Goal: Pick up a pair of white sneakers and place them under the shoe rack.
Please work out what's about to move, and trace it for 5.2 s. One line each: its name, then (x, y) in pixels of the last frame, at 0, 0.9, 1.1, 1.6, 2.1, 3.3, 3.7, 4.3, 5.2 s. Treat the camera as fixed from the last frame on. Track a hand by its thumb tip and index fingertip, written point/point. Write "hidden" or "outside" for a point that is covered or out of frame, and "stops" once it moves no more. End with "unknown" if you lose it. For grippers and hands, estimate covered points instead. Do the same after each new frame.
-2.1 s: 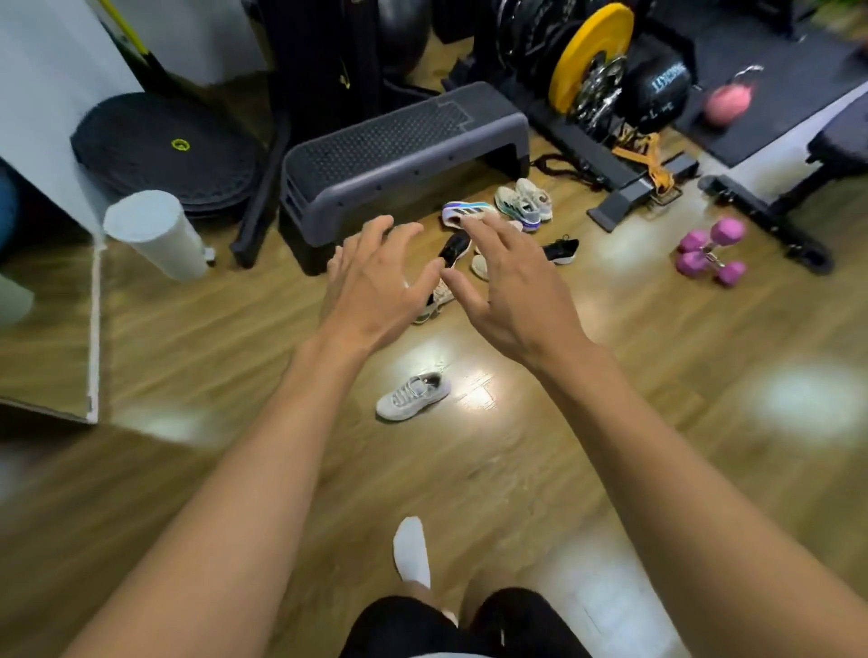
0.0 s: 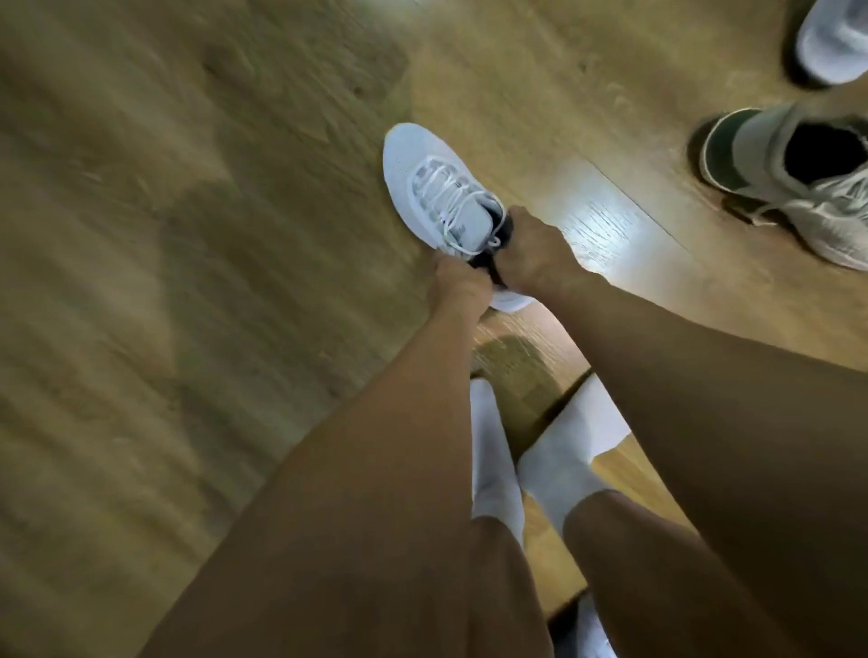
white sneaker, left shoe: (448, 210) outside outside outside outside outside outside hidden hidden
white sneaker, right shoe: (834, 38) (834, 38) (834, 38) outside outside outside outside outside hidden
left hand: (483, 272)/(465, 269) outside outside outside outside outside outside unknown
right hand: (490, 255)/(502, 229) outside outside outside outside outside outside unknown

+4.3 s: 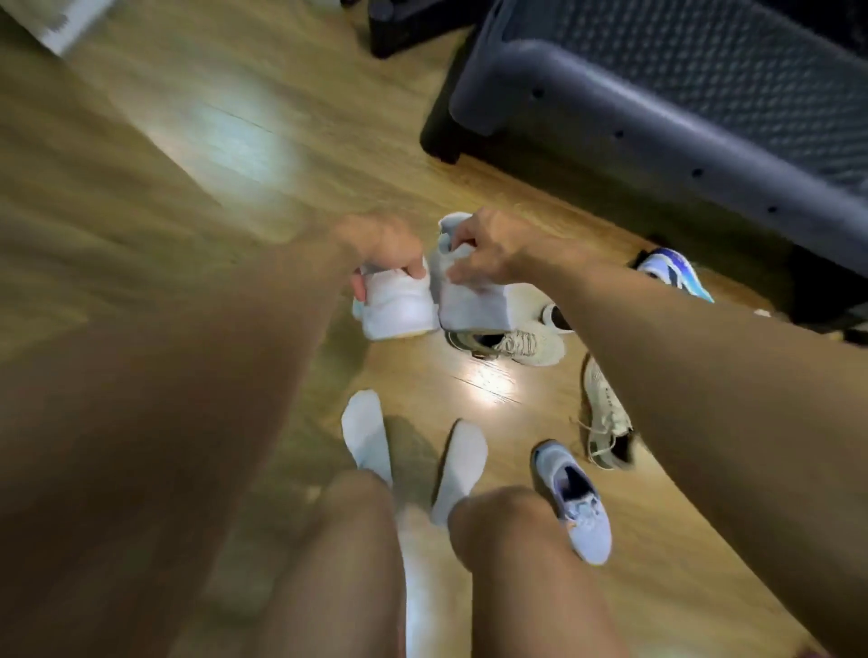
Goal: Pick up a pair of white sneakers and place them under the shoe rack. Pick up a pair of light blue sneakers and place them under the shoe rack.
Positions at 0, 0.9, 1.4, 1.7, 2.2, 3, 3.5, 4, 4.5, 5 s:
white sneaker, left shoe: (396, 301) hidden hidden hidden hidden outside outside outside outside outside
white sneaker, right shoe: (472, 288) hidden hidden hidden hidden outside outside outside outside outside

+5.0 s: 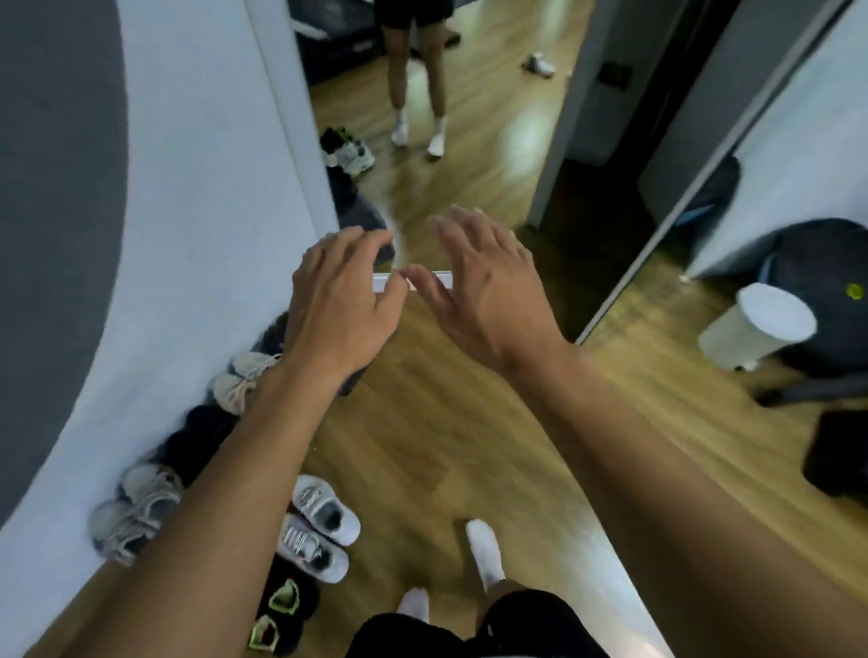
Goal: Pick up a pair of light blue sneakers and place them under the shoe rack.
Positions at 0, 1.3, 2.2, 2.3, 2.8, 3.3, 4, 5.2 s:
left hand: (395, 267)/(388, 228) outside outside outside outside outside outside outside

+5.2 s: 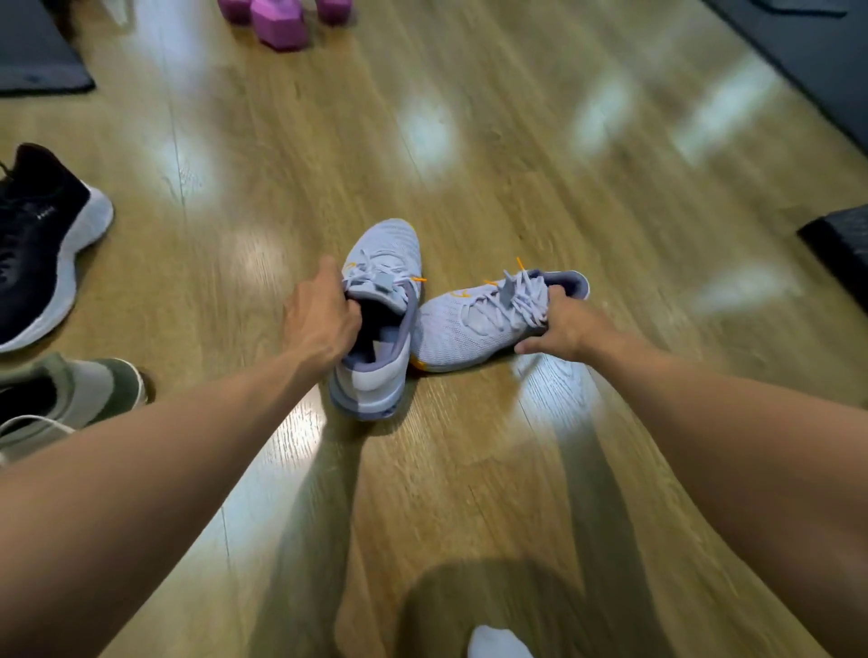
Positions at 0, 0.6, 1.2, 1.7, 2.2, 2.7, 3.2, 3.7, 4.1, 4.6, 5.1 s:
light blue sneaker, left shoe: (376, 312) (293, 296) (197, 297) (185, 292) (190, 316) (172, 376) hidden hidden hidden hidden hidden
light blue sneaker, right shoe: (495, 320) (462, 282) (425, 293) (373, 316) (378, 314) (365, 353) hidden hidden hidden hidden hidden
left hand: (338, 297)/(335, 283) (238, 291)/(230, 276) (154, 316)/(179, 299) (127, 291)/(150, 284) (307, 358)/(277, 340) (289, 404)/(255, 373) unknown
right hand: (518, 347)/(546, 308) (464, 247)/(466, 247) (409, 250)/(416, 256) (332, 317)/(352, 334) (349, 377)/(368, 352) (312, 353)/(351, 338) unknown

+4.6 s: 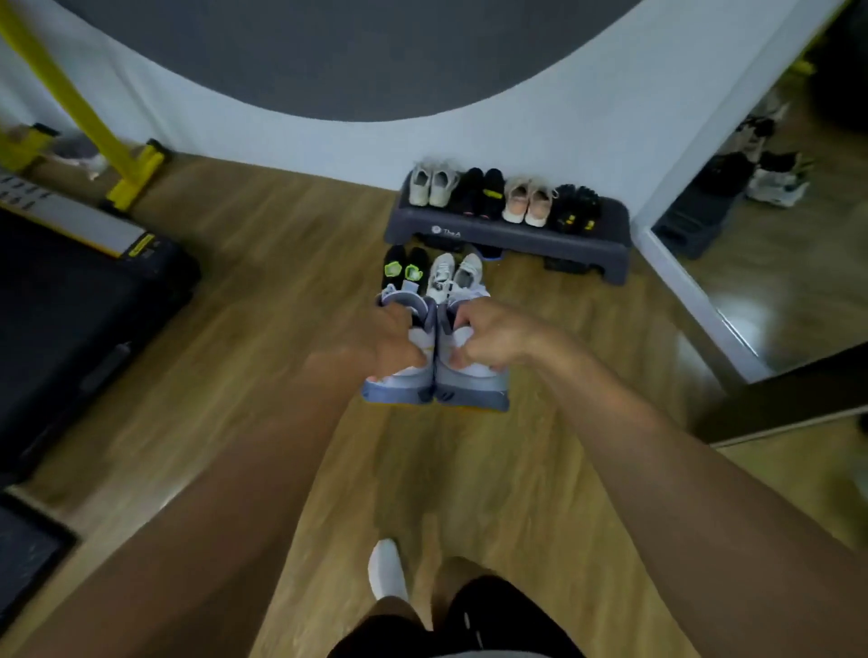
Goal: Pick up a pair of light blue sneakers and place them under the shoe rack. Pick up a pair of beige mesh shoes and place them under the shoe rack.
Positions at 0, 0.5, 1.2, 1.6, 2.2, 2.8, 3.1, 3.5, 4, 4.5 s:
light blue sneaker, left shoe: (401, 349) (495, 250) (514, 257) (497, 283) (493, 284) (515, 248) (515, 248) (515, 248) hidden hidden
light blue sneaker, right shoe: (472, 350) (540, 247) (539, 259) (523, 281) (518, 282) (536, 251) (536, 251) (536, 251) hidden hidden
left hand: (425, 351)/(407, 331) (503, 252)/(499, 256) (512, 274)/(511, 265) (491, 301)/(494, 294) (495, 305)/(491, 304) (578, 178)/(572, 181) (666, 90)/(678, 82) (798, 46)/(847, 34) outside outside
right hand: (449, 362)/(460, 349) (530, 258)/(529, 259) (541, 276)/(535, 267) (522, 305)/(520, 293) (513, 310)/(510, 301) (583, 175)/(594, 167) (677, 76)/(701, 70) (804, 28)/(862, 30) outside outside

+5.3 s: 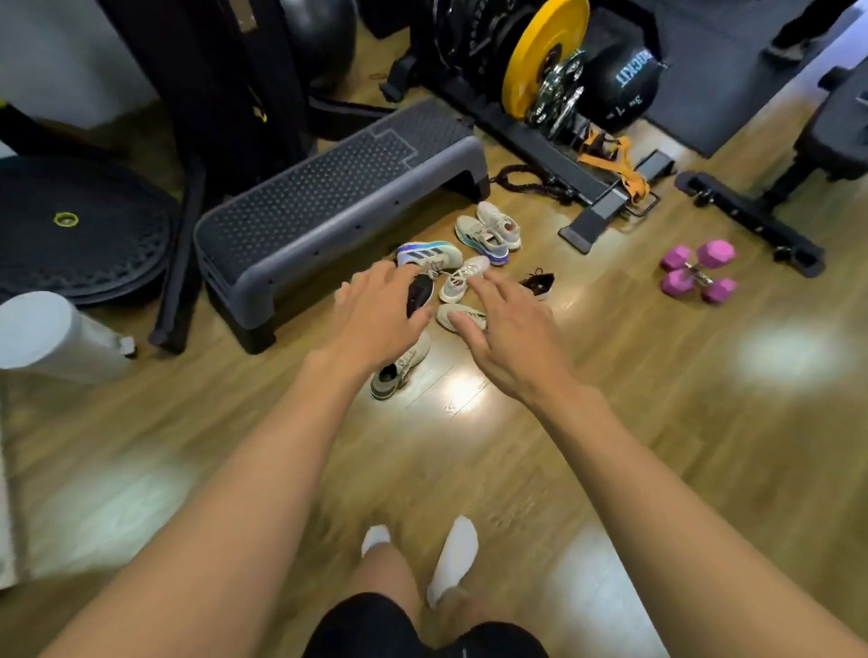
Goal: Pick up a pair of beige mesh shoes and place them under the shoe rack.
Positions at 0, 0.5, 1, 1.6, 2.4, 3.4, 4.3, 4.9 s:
beige mesh shoe, right shoe: (461, 319) (461, 319) (461, 319) (461, 319) (461, 319) (466, 329) (442, 339) (438, 356)
left hand: (433, 301)/(419, 266) (419, 308)/(397, 285) (417, 365)/(397, 350) (402, 366)/(394, 348) (380, 365)/(385, 364) (412, 365)/(390, 354) (406, 370)/(390, 360) (409, 371)/(391, 364)
right hand: (452, 311)/(470, 274) (439, 303)/(445, 287) (418, 361)/(411, 343) (409, 364)/(396, 346) (383, 350)/(373, 339) (463, 326)/(462, 318) (436, 328)/(436, 325) (431, 355)/(443, 355)

